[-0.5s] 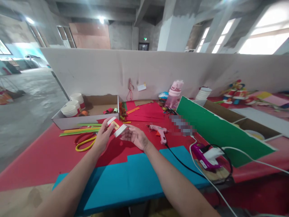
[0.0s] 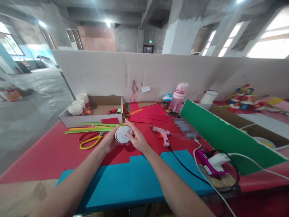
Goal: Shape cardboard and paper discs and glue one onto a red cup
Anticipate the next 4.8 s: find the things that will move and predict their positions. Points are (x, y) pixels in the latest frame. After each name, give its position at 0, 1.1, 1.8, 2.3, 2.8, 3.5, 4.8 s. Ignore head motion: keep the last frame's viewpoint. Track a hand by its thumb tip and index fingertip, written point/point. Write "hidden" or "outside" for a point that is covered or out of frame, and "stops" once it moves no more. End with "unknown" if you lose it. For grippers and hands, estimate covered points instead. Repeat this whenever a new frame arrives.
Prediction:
cardboard disc with one white side: (124, 134) (126, 128) (129, 131) (136, 125) (127, 130) (126, 133) (129, 125)
red and white paper cup: (118, 138) (126, 135) (122, 131) (120, 128) (117, 134) (131, 131) (131, 131)
left hand: (120, 125)/(127, 130) (126, 133)/(126, 124) (125, 139)/(128, 125) (122, 134)/(120, 124) (119, 128)/(121, 127) (123, 134)/(123, 133) (121, 129)/(121, 118)
right hand: (127, 133)/(125, 121) (128, 132)/(129, 123) (124, 139)/(130, 122) (130, 131)/(138, 118) (125, 139)/(129, 121) (130, 130)/(127, 132) (130, 129)/(129, 127)

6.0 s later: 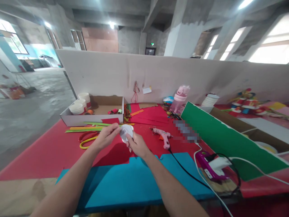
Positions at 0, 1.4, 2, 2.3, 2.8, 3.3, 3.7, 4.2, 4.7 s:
left hand: (121, 130)/(120, 134) (126, 140)/(123, 144) (128, 140)/(126, 144) (126, 140)/(125, 143) (124, 140)/(122, 144) (118, 133)/(114, 138) (111, 129)/(113, 128) (112, 123)/(114, 124) (120, 128)/(122, 125)
right hand: (126, 135)/(126, 140) (126, 145)/(124, 141) (127, 143)/(125, 141) (127, 143)/(125, 142) (126, 143)/(124, 141) (126, 142)/(124, 143) (127, 135)/(124, 135) (128, 134)/(125, 134) (125, 137)/(123, 137)

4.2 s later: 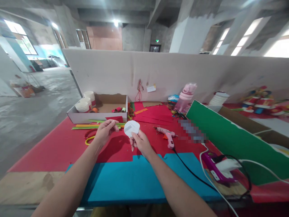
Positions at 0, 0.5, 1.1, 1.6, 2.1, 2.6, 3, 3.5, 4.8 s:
cardboard disc with one white side: (131, 128) (128, 130) (128, 134) (130, 135) (130, 134) (130, 135) (131, 134) (131, 132) (132, 131)
left hand: (116, 122)/(118, 122) (123, 126)/(126, 123) (127, 131)/(128, 131) (131, 134)/(131, 136) (131, 134)/(129, 137) (131, 136)/(130, 138) (130, 134)/(132, 134) (128, 131)/(130, 133) (123, 127)/(123, 127)
right hand: (131, 133)/(128, 132) (129, 135)/(127, 135) (129, 137)/(125, 133) (130, 138)/(128, 138) (129, 138)/(128, 138) (129, 139)/(128, 139) (131, 137)/(127, 135) (130, 135)/(127, 134) (133, 134)/(130, 133)

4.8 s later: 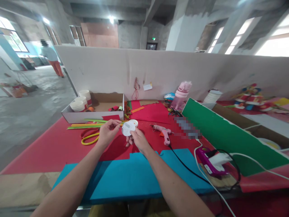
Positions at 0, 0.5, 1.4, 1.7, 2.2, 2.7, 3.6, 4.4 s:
cardboard disc with one white side: (128, 129) (128, 129) (128, 129) (127, 129) (128, 129) (127, 128) (134, 120) (127, 131)
left hand: (119, 126)/(120, 126) (127, 131)/(129, 131) (127, 131)/(128, 129) (125, 131)/(127, 133) (124, 129)/(124, 129) (122, 125)/(120, 126) (114, 125)/(113, 125) (123, 127)/(123, 127)
right hand: (129, 132)/(126, 131) (129, 133)/(125, 130) (129, 133)/(125, 130) (127, 134)/(124, 133) (128, 133)/(124, 130) (128, 132)/(125, 130) (134, 125)/(133, 129) (129, 129)/(126, 133)

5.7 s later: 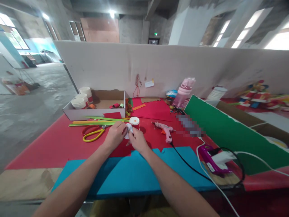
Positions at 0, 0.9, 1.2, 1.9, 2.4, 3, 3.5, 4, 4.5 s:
cardboard disc with one white side: (128, 130) (128, 130) (131, 128) (134, 124) (135, 123) (139, 119) (129, 124) (129, 133) (131, 130)
left hand: (127, 128)/(127, 131) (126, 128)/(126, 128) (126, 127)/(126, 128) (124, 126)/(122, 127) (126, 128)/(124, 129) (130, 131)/(127, 131) (124, 123)/(123, 128) (124, 127)/(123, 131) (127, 131)/(125, 136)
right hand: (129, 131)/(128, 135) (129, 130)/(127, 132) (131, 128)/(129, 133) (135, 124)/(133, 126) (137, 123)/(134, 125) (141, 121)/(139, 124) (131, 127)/(130, 126) (131, 126)/(127, 130) (133, 125)/(131, 130)

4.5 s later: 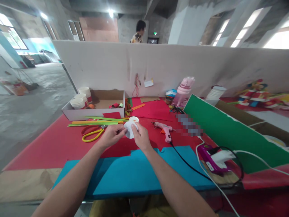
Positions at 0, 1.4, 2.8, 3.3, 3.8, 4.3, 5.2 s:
cardboard disc with one white side: (131, 130) (140, 123) (135, 125) (133, 128) (135, 125) stops
left hand: (127, 131)/(124, 136) (135, 141)/(128, 146) (125, 128)/(128, 127) (133, 134)/(134, 136) (129, 133)/(131, 135) (119, 132)/(122, 133) (113, 133)/(113, 135)
right hand: (133, 125)/(130, 129) (145, 120)/(141, 123) (141, 120)/(140, 127) (137, 123)/(135, 129) (142, 120)/(140, 126) stops

